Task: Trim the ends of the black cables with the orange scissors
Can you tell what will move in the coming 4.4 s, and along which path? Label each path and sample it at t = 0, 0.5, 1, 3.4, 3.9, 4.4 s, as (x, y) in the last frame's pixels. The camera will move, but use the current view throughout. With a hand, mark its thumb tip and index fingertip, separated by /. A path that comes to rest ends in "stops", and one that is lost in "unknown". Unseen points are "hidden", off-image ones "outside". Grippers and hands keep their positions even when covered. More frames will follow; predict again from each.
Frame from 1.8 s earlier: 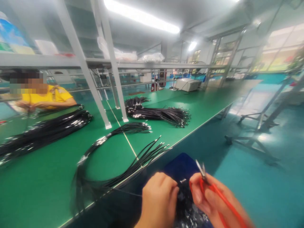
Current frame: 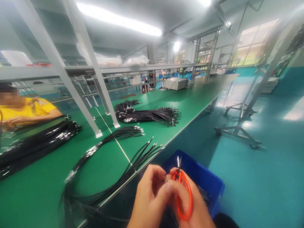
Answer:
orange-handled scissors: (181, 184) (181, 184) (181, 182) (168, 197) (168, 198) (180, 188)
black cable: (166, 181) (168, 183) (161, 176) (154, 176) (156, 177) (159, 177)
left hand: (170, 180)/(166, 182) (169, 179)/(165, 183) (153, 179)/(160, 179) (155, 177)/(156, 180) (155, 178)/(157, 181) (157, 179)/(159, 182)
right hand: (170, 176)/(171, 172) (171, 180)/(171, 174) (169, 175)/(170, 172) (150, 202)/(162, 197) (149, 200)/(161, 197) (168, 184)/(173, 174)

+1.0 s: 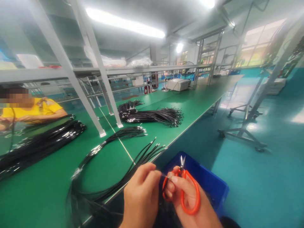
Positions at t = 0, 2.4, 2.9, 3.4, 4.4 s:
orange-handled scissors: (184, 181) (171, 196) (171, 197) (183, 187) (186, 182)
black cable: (164, 175) (158, 175) (159, 176) (162, 176) (163, 178)
left hand: (156, 178)/(163, 178) (158, 177)/(159, 179) (158, 178)/(160, 180) (160, 178)/(162, 182) (161, 180)/(162, 185)
right hand: (173, 174)/(173, 171) (153, 200)/(165, 196) (153, 198)/(164, 195) (171, 183)/(176, 173) (173, 175)/(179, 169)

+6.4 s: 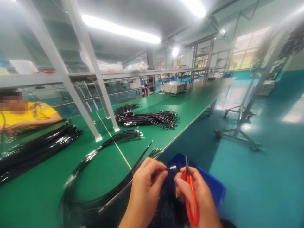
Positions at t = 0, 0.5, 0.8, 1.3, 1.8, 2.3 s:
orange-handled scissors: (190, 185) (187, 186) (184, 184) (180, 186) (177, 185) (179, 181)
black cable: (167, 169) (169, 185) (168, 187) (163, 186) (160, 181) (161, 183)
left hand: (165, 171)/(167, 174) (169, 184)/(168, 192) (170, 187)/(166, 193) (162, 182)/(161, 189) (154, 181)/(160, 174) (164, 188)/(161, 196)
right hand: (174, 174)/(181, 171) (172, 176)/(180, 172) (171, 177)/(175, 175) (168, 183)/(172, 179) (167, 178)/(171, 178) (164, 172)/(171, 169)

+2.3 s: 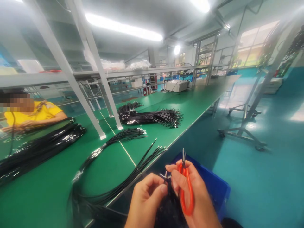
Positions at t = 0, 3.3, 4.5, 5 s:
orange-handled scissors: (185, 178) (185, 190) hidden (179, 197)
left hand: (169, 185)/(167, 192) (163, 180)/(164, 185) (164, 181)/(160, 186) (164, 182)/(158, 187)
right hand: (169, 169)/(175, 166) (171, 182)/(177, 176) unknown

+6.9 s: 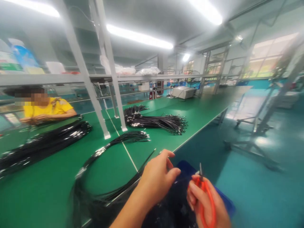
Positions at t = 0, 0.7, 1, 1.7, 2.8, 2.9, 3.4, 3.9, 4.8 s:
orange-handled scissors: (203, 189) (214, 190) (221, 191) hidden (196, 202) (196, 202) (195, 201) (193, 196) (189, 201)
black cable: hidden (156, 197) (149, 204) (189, 188) (178, 196) (177, 198) (173, 193) (174, 194) (171, 193)
left hand: (178, 173)/(177, 159) (156, 197)/(156, 196) (166, 213)/(163, 203) (192, 193)/(193, 195) (179, 193)/(177, 203) (178, 192)/(177, 201) (172, 192)/(173, 194) (171, 200)/(174, 201) (174, 198)/(168, 207)
right hand: (189, 180)/(192, 178) (200, 178)/(204, 176) (202, 175)/(206, 173) unknown

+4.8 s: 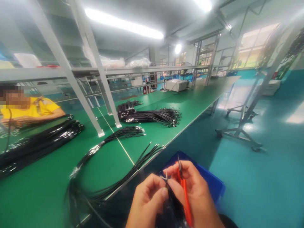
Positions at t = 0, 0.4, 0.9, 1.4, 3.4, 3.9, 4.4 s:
orange-handled scissors: (184, 187) (182, 177) (181, 174) (193, 184) hidden hidden hidden
black cable: (166, 182) (169, 187) (169, 188) (167, 186) (157, 177) (160, 179) (162, 178)
left hand: (169, 186)/(164, 194) (171, 191)/(164, 198) (171, 193)/(166, 197) (167, 190)/(164, 196) (158, 178)/(158, 181) (158, 181)/(160, 183) (160, 181)/(162, 185)
right hand: (168, 177)/(172, 171) (171, 171)/(171, 167) (173, 176)/(171, 164) (175, 178)/(180, 176) unknown

